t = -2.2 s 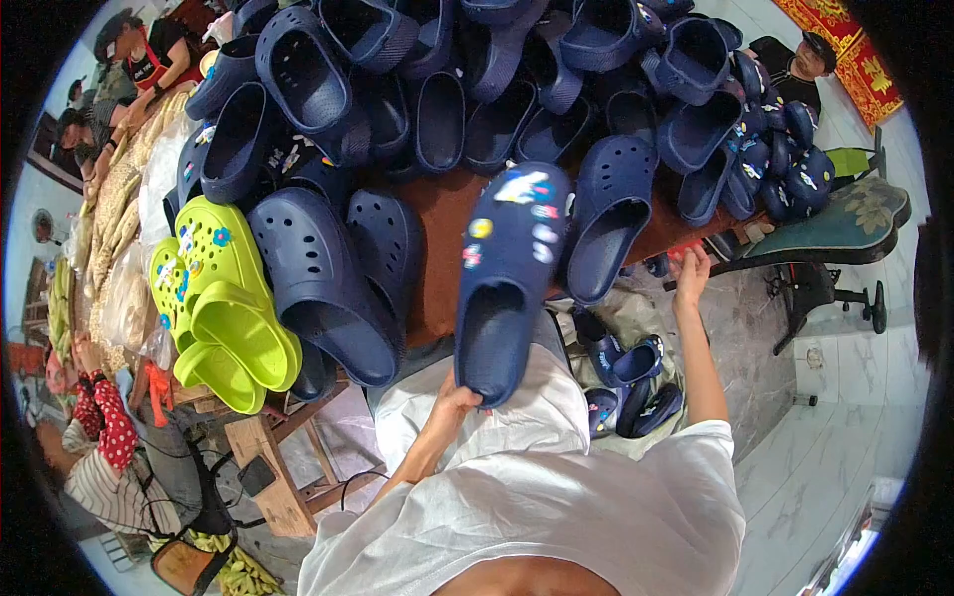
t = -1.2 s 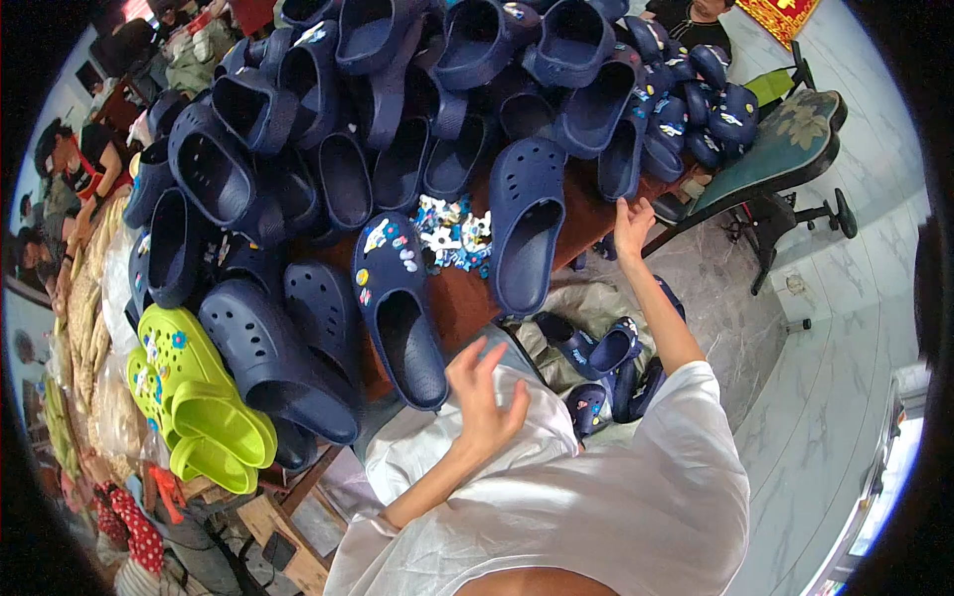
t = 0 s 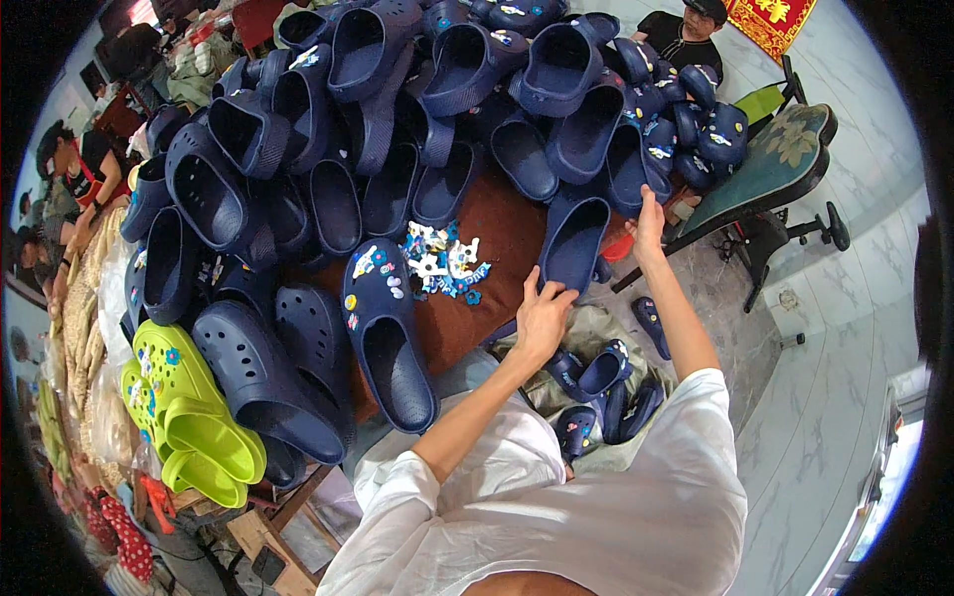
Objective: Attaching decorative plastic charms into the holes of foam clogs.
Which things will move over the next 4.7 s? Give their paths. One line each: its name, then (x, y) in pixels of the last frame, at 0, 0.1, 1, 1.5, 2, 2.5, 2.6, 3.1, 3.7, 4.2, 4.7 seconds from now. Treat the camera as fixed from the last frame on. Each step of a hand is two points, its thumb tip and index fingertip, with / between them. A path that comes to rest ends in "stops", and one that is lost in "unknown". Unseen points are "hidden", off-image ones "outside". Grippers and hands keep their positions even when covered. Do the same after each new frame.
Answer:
navy foam clog: (386, 331) (386, 331) (386, 331) (385, 327) (399, 329) (405, 337) stops
left hand: (565, 308)/(575, 295) (560, 297)/(568, 285) (564, 299)/(566, 272) (384, 342)/(360, 312) (385, 337)/(362, 305) (379, 309)/(369, 288) (382, 309)/(373, 290) (383, 310)/(374, 295) (380, 308)/(375, 299) (371, 314)/(374, 303) (368, 313)/(370, 305)
right hand: (646, 185)/(638, 195) (649, 185)/(639, 195) (624, 248)/(626, 241) (446, 284)/(437, 255) (405, 264)/(394, 248) (367, 280)/(363, 270) (367, 278)/(373, 269) (392, 253)/(391, 251) (381, 267)/(388, 262) (388, 266)/(388, 267) (381, 264)/(397, 265)

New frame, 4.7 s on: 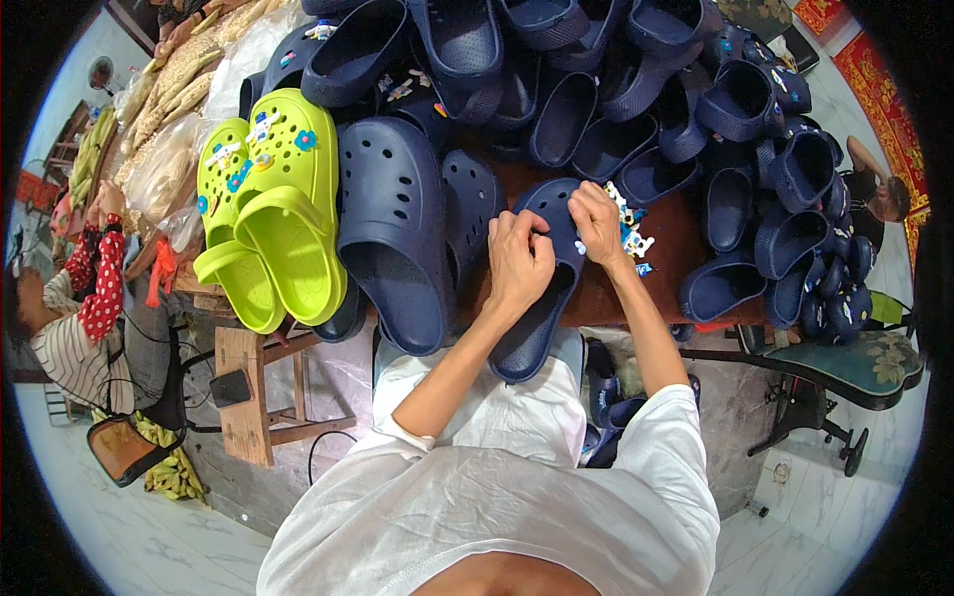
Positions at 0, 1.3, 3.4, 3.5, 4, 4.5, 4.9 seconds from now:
left hand: (534, 234)/(539, 229) (520, 232)/(533, 233) (546, 178)/(546, 186) (588, 182)/(580, 186) (648, 249)/(652, 234) (538, 236)/(541, 215) (552, 282)/(546, 242)
right hand: (573, 200)/(580, 211) (573, 231)/(571, 239) (551, 269)/(561, 247) (551, 269)/(563, 247) (568, 274)/(566, 243) (582, 255)/(571, 237) (559, 203)/(556, 194)

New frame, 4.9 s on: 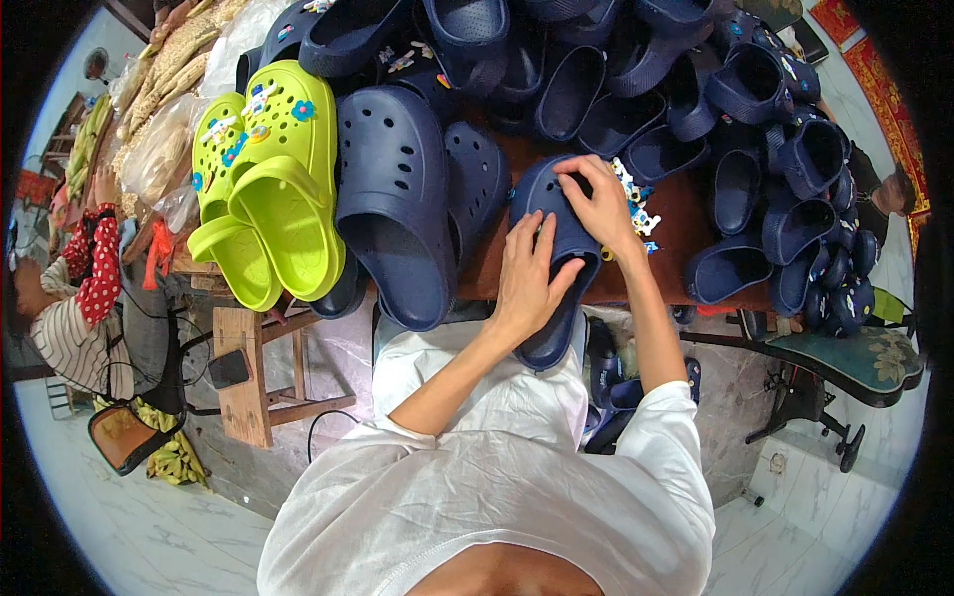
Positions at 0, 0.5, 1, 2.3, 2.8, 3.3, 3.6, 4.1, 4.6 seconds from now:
navy foam clog: (556, 256) (556, 299) (539, 319) (541, 271) (539, 265) stops
small blue flower charm: (511, 194) (511, 194) (535, 187) hidden hidden hidden hidden hidden hidden
left hand: (558, 258)/(552, 216) (527, 317)/(555, 267) (508, 337)/(538, 290) (518, 275)/(529, 259) (510, 270)/(522, 252) (500, 265)/(509, 247) (504, 257)/(510, 241) stops
right hand: (566, 177)/(563, 168) (542, 183)/(543, 178) (523, 199)/(527, 182) (496, 253)/(523, 240) (483, 242)/(512, 237) (602, 176)/(606, 197) (629, 206)/(634, 214) (730, 294)/(742, 301) (776, 280)/(783, 303)

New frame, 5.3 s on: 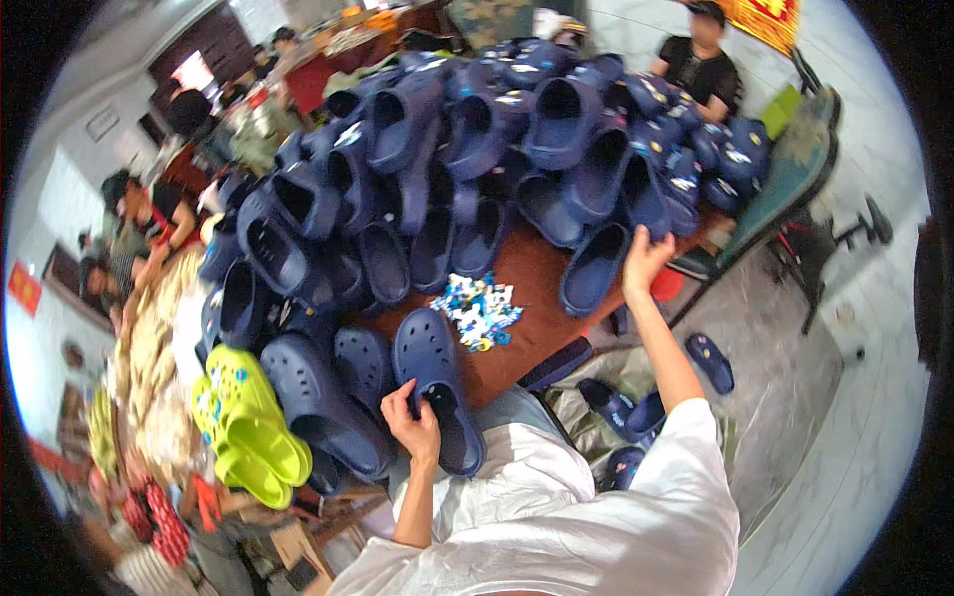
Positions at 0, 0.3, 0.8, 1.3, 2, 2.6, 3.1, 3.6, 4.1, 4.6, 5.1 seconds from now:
navy foam clog: (435, 387) (436, 389) (439, 385) (446, 368) (476, 355) (564, 312) (585, 259) (589, 265) (562, 260) stops
navy foam clog: (320, 405) (320, 405) (320, 405) (320, 405) (320, 405) (310, 398) (310, 396) (313, 396) (325, 387) (381, 395) (345, 408)
left hand: (419, 402)/(411, 385) (421, 404)/(412, 386) (429, 413)/(417, 393) (432, 429)/(416, 413) (352, 412)/(324, 411) (334, 395)/(327, 390) (333, 397)/(325, 392) (336, 397)/(328, 395) (360, 396)/(344, 388) (415, 426)/(404, 412) (369, 433)/(353, 421)
right hand: (641, 228)/(662, 228) (589, 290)/(600, 273) (480, 439)/(484, 402) (492, 411)/(491, 390) (497, 407)/(506, 385) (571, 365)/(586, 342) (631, 273)/(631, 257) (641, 266)/(655, 253) (511, 340)/(503, 330) (427, 398)/(420, 362) (407, 407)/(396, 370)

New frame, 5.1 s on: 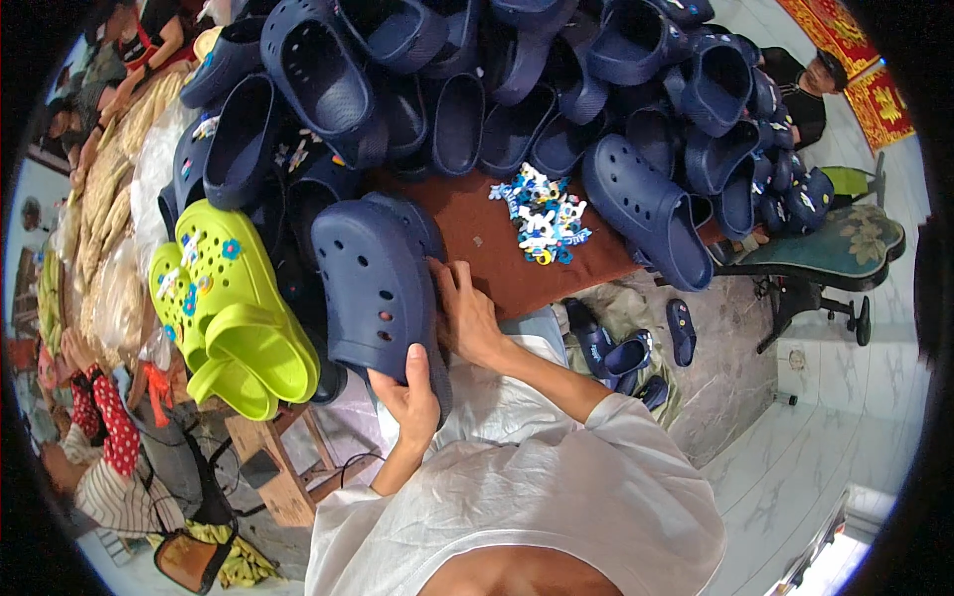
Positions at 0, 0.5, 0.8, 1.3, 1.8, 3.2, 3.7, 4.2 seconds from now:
navy foam clog: (379, 305) (387, 294) (412, 292) (413, 291) (419, 292) (429, 294) (417, 301) (418, 302)
navy foam clog: (416, 238) (599, 223) (669, 196) (673, 190) (669, 188) (652, 183) (665, 192) (665, 192)
left hand: (413, 348)/(386, 324) (426, 329)/(399, 305) (447, 320)/(425, 299) (448, 312)/(432, 296) (456, 308)/(442, 303) (457, 298)/(442, 286) (417, 299)/(424, 298) (420, 300)/(427, 304)
right hand: (440, 306)/(438, 259) (650, 242)/(648, 197) (706, 203)/(708, 165) (712, 199)/(703, 160) (715, 179)/(710, 153) (679, 192)/(681, 177) (459, 282)/(458, 246) (513, 214)/(531, 186)

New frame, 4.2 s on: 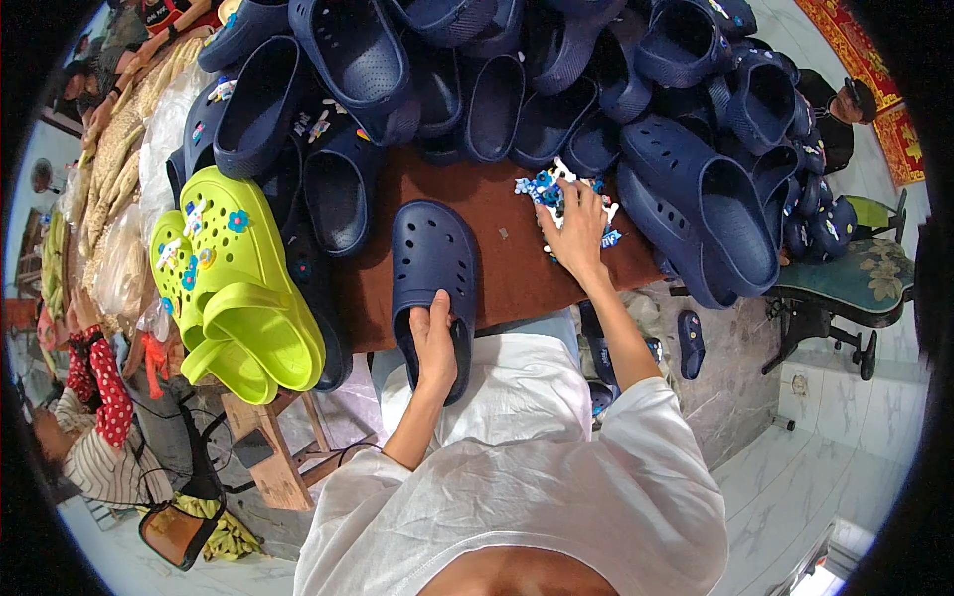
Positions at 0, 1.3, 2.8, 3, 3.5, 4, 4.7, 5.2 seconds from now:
navy foam clog: (434, 292) (468, 285) (463, 289) stops
left hand: (438, 291)/(444, 295) (473, 271)/(478, 261) (478, 283)/(481, 265) (479, 283)/(480, 267) (477, 287)/(478, 277) (477, 292)/(481, 269) (479, 296)/(480, 291) (481, 287)/(482, 271)
right hand: (541, 209)/(563, 181) (552, 246)/(562, 223) (465, 211)/(474, 205) (459, 215)/(469, 211) (457, 214)/(455, 192) (455, 219)/(455, 196) (477, 243)/(476, 206) (473, 237)/(466, 209)

